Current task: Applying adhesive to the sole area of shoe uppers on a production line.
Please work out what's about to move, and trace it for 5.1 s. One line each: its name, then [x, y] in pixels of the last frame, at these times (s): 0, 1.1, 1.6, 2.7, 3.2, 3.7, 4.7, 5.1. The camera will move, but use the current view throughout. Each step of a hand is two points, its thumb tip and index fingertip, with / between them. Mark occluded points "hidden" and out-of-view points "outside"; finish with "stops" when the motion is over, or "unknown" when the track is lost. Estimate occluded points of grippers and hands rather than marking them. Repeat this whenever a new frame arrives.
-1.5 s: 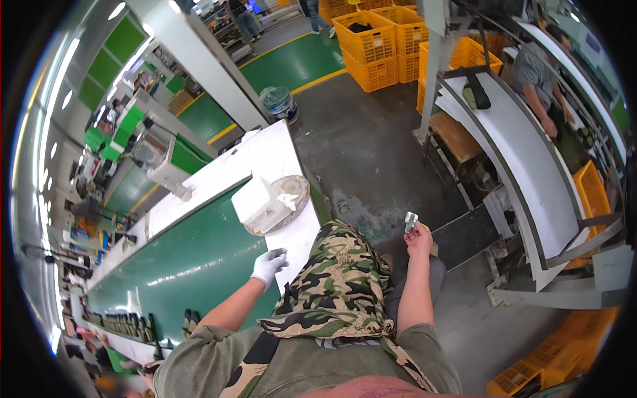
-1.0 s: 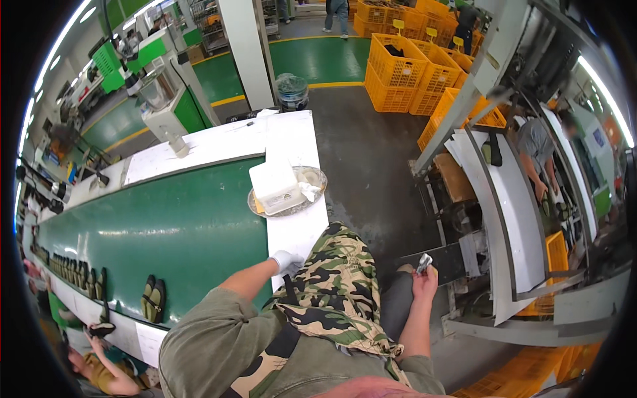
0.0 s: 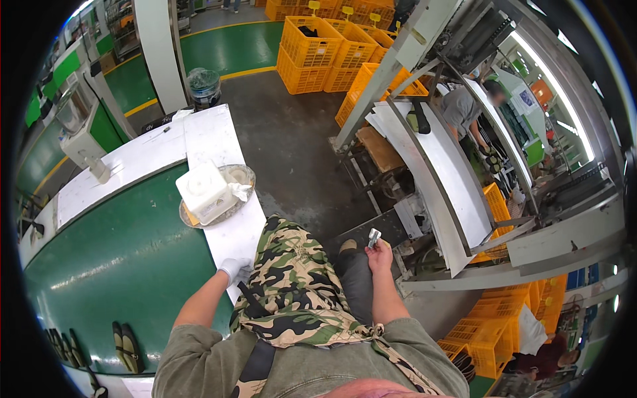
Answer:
left hand: [250, 261]/[250, 270] [248, 260]/[248, 270] [248, 260]/[248, 271] [248, 260]/[249, 270] [242, 256]/[246, 263] [238, 253]/[243, 261] [236, 253]/[241, 258] [237, 258]/[242, 266]

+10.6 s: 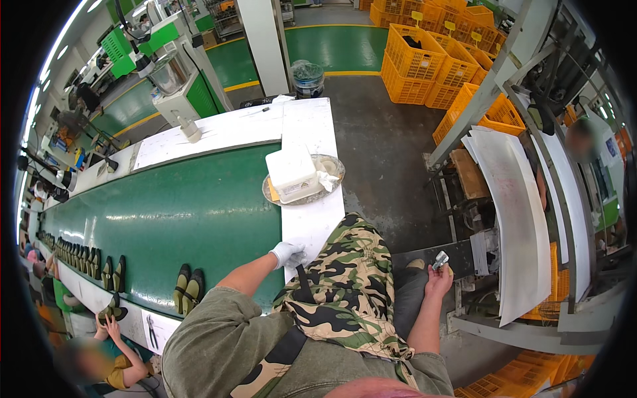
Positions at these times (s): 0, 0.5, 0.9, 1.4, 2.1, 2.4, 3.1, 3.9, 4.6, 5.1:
yellow-handled adhesive brush: [441, 260] [441, 259] [441, 259] [441, 260] [441, 261] [441, 261] [440, 256] [365, 169] [336, 169] [349, 167]
olive and black shoe: [194, 291] [194, 291] [194, 291] [194, 291] [194, 291] [194, 291] [194, 291] [209, 269] [228, 278] [227, 201]
left hand: [304, 246]/[304, 255] [304, 246]/[304, 255] [304, 246]/[303, 255] [303, 246]/[304, 255] [304, 245]/[304, 254] [304, 247]/[303, 254] [296, 250]/[297, 253] [214, 306]/[201, 289] [236, 318]/[220, 313] [225, 251]/[230, 245]
right hand: [448, 264]/[447, 263] [448, 263]/[446, 263] [447, 263]/[446, 263] [447, 264]/[446, 264] [447, 264]/[446, 264] [448, 265]/[445, 264] [449, 257]/[445, 255] [367, 172]/[371, 168] [341, 168]/[339, 167] [350, 168]/[354, 166]

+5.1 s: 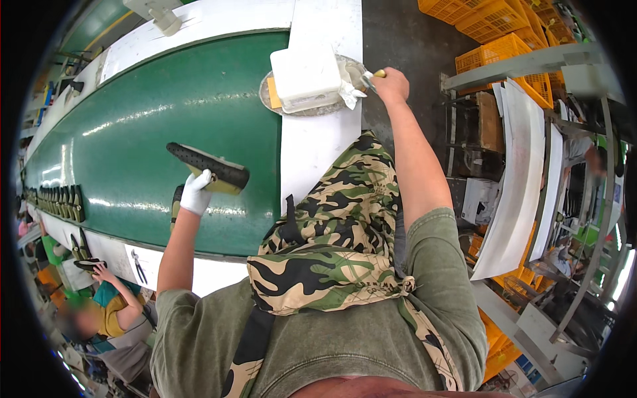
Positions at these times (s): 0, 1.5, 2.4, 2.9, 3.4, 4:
yellow-handled adhesive brush: [372, 78] [400, 200] [446, 169] [440, 153] [447, 153] [444, 232]
olive and black shoe: [209, 167] [363, 271] [383, 253] [379, 282] [412, 269] [469, 238]
left hand: [207, 175]/[212, 163] [356, 174]/[369, 137] [343, 213]/[364, 162] [343, 198]/[370, 150] [371, 157]/[393, 142] [425, 145]/[430, 147]
right hand: [374, 79]/[378, 77] [400, 201]/[417, 187] [439, 169]/[457, 165] [431, 159]/[446, 158] [438, 159]/[451, 159] [437, 237]/[451, 233]

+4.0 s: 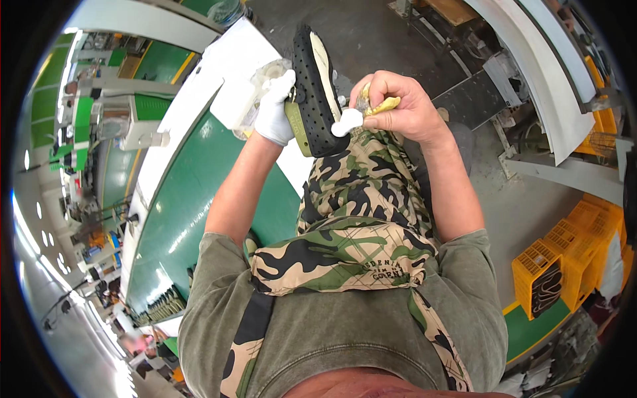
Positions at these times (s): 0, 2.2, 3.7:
yellow-handled adhesive brush: [365, 111] [415, 75] [261, 91]
olive and black shoe: [250, 249] [250, 249] [219, 171]
right hand: [362, 123]/[377, 107] [412, 74]/[417, 76] [258, 90]/[264, 82]

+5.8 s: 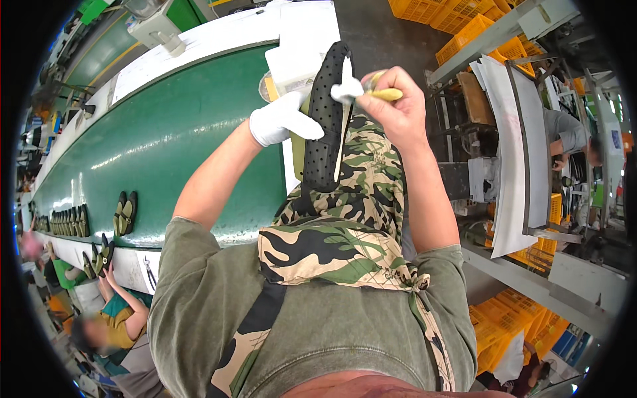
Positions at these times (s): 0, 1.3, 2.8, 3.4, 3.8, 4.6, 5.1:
yellow-handled adhesive brush: [365, 93] [373, 136] [440, 145] [432, 152] [429, 151] [436, 156] [444, 175]
olive and black shoe: [324, 117] [338, 114] [419, 108] [535, 112] [529, 111] [526, 102] [526, 102]
left hand: [319, 138]/[339, 106] [330, 109]/[351, 98] [420, 106]/[421, 100] [548, 111]/[542, 106] [534, 108]/[535, 100] [355, 113]/[353, 116] [298, 155]/[299, 163]
right hand: [360, 97]/[377, 94] [369, 141]/[384, 138] [438, 144]/[441, 149] [432, 151]/[433, 155] [430, 150]/[431, 153] [442, 157]/[440, 158] [450, 178]/[448, 176]

